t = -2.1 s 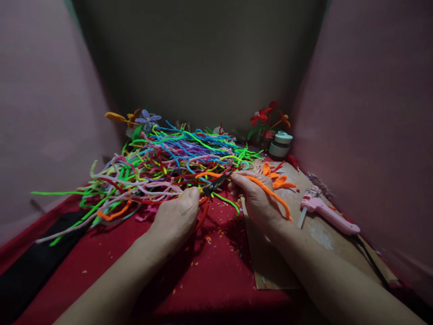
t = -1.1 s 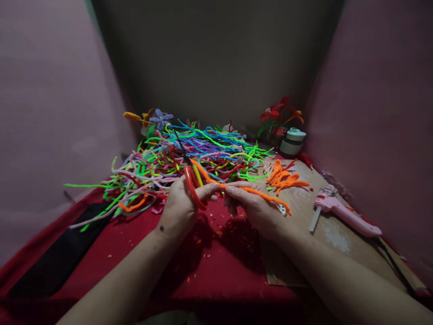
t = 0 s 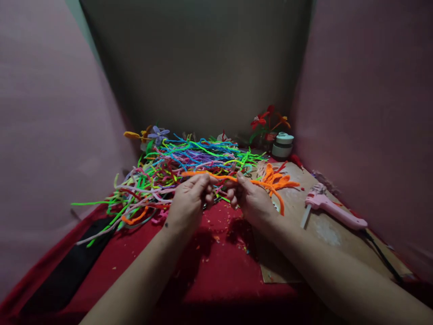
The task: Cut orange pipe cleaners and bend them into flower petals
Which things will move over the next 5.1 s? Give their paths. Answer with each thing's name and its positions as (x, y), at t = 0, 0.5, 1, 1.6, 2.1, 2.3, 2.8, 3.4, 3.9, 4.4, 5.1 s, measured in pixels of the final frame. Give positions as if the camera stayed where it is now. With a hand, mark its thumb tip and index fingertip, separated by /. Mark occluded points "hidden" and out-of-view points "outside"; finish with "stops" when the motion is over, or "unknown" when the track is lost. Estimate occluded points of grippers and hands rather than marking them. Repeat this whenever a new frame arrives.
orange pipe cleaner: (230, 179) (228, 185) (226, 187) (231, 173) (220, 200) (218, 204) (214, 200) (210, 197) (203, 192) (210, 176) (212, 174)
left hand: (213, 176)/(217, 185) (222, 174)/(221, 186) (201, 171)/(206, 168) (236, 170)/(233, 171) (207, 158)/(211, 165) (202, 156)/(208, 167) (202, 160)/(206, 167) (190, 156)/(197, 167) (190, 153)/(198, 160) (229, 180)/(229, 186) (228, 181)/(224, 187)
right hand: (237, 172)/(224, 188) (237, 173)/(226, 191) (249, 165)/(243, 167) (230, 179)/(229, 187) (221, 189)/(217, 192) (217, 197)/(213, 198) (215, 195)/(226, 212) (215, 202)/(218, 216) (217, 199)/(227, 216) (230, 180)/(228, 199) (224, 192)/(222, 197)

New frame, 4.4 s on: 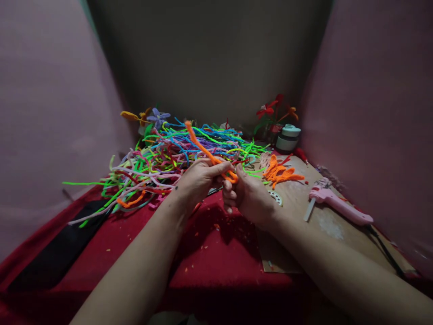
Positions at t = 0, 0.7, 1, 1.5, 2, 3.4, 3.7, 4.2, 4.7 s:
orange pipe cleaner: (214, 160) (216, 158) (218, 158) (218, 160) (222, 162) (225, 162) stops
left hand: (234, 165)/(233, 172) (233, 166)/(228, 173) (234, 171)/(233, 175) (231, 171)/(230, 174) (234, 173)/(229, 181) (236, 167)/(230, 167) (237, 171)/(230, 170) (229, 168)/(225, 170) (232, 167)/(237, 160)
right hand: (235, 165)/(231, 186) (228, 178)/(225, 183) (231, 171)/(229, 181) (230, 176)/(226, 177) (227, 179)/(225, 184) (226, 178)/(225, 184) (227, 180)/(228, 184) (230, 175)/(231, 180) (231, 174)/(232, 179)

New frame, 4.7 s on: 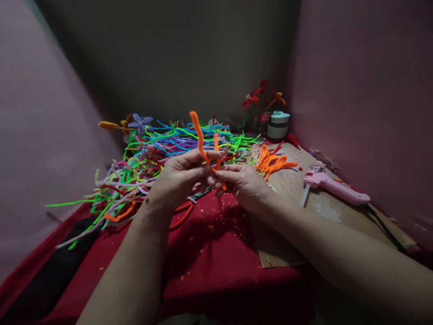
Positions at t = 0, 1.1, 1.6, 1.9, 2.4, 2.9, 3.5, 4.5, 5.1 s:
orange pipe cleaner: (210, 164) (211, 173) (211, 164) (211, 164) (210, 168) (218, 184) (217, 182) (215, 186) (219, 183)
left hand: (215, 167)/(220, 157) (210, 172)/(206, 178) (217, 172)/(215, 175) (217, 172)/(213, 180) (212, 166)/(210, 174) (218, 177)/(210, 187) (218, 171)/(213, 175) (215, 171)/(210, 174) (214, 174)/(213, 176)
right hand: (215, 174)/(218, 179) (217, 177)/(217, 186) (215, 177)/(218, 185) (215, 181)/(217, 190) (212, 178)/(213, 184) (215, 171)/(209, 168) (215, 176)/(217, 188) (213, 180)/(214, 186) (212, 187)/(217, 192)

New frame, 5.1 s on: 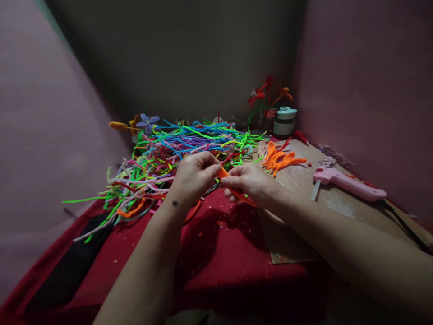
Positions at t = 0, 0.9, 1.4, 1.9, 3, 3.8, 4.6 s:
orange pipe cleaner: (227, 179) (230, 184) (224, 178) (223, 184) (237, 165) (237, 159) (236, 159)
left hand: (222, 170)/(221, 172) (226, 165)/(226, 170) (226, 165)/(224, 175) (225, 166)/(221, 176) (237, 171)/(232, 181) (240, 176)/(231, 182) (237, 165)/(232, 174)
right hand: (220, 182)/(225, 188) (219, 178)/(224, 184) (221, 183)/(226, 192) (222, 176)/(219, 182) (234, 161)/(235, 160) stops

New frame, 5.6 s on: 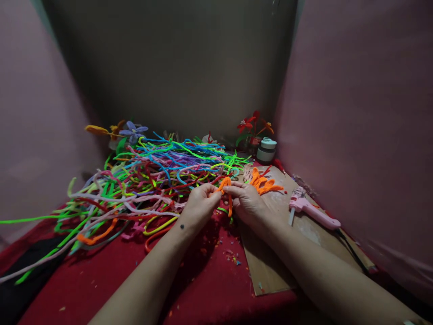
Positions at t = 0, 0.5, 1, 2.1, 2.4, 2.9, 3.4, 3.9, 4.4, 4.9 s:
left hand: (225, 193)/(221, 199) (222, 195)/(223, 199) (223, 193)/(221, 200) (222, 191)/(223, 186) (226, 194)/(233, 189) (219, 194)/(223, 197) (214, 200)/(217, 202) (225, 193)/(219, 185) (232, 198)/(225, 193) (228, 195)/(224, 198)
right hand: (224, 190)/(225, 187) (226, 196)/(224, 193) (224, 187)/(225, 187) (229, 182)/(231, 184) (230, 184)/(231, 185) (223, 188)/(224, 191) (224, 191)/(228, 198) (225, 188)/(225, 191) (223, 189)/(222, 192) (226, 185)/(228, 186)

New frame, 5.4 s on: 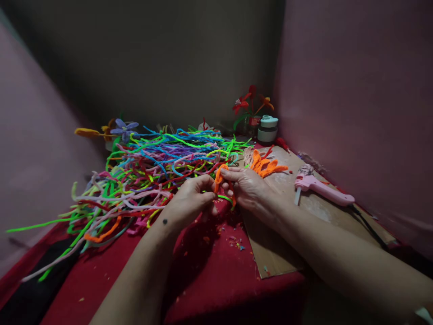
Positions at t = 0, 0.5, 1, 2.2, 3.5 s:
orange pipe cleaner: (220, 176) (221, 176) (207, 168) (213, 167) (213, 181)
left hand: (217, 200)/(221, 193) (221, 182)/(221, 189) (208, 172)/(208, 175) (217, 178)/(216, 176) (215, 178)/(213, 181)
right hand: (220, 173)/(222, 175) (217, 174)/(220, 178) (211, 180)/(216, 186) (215, 173)/(215, 174) (208, 189)/(208, 195)

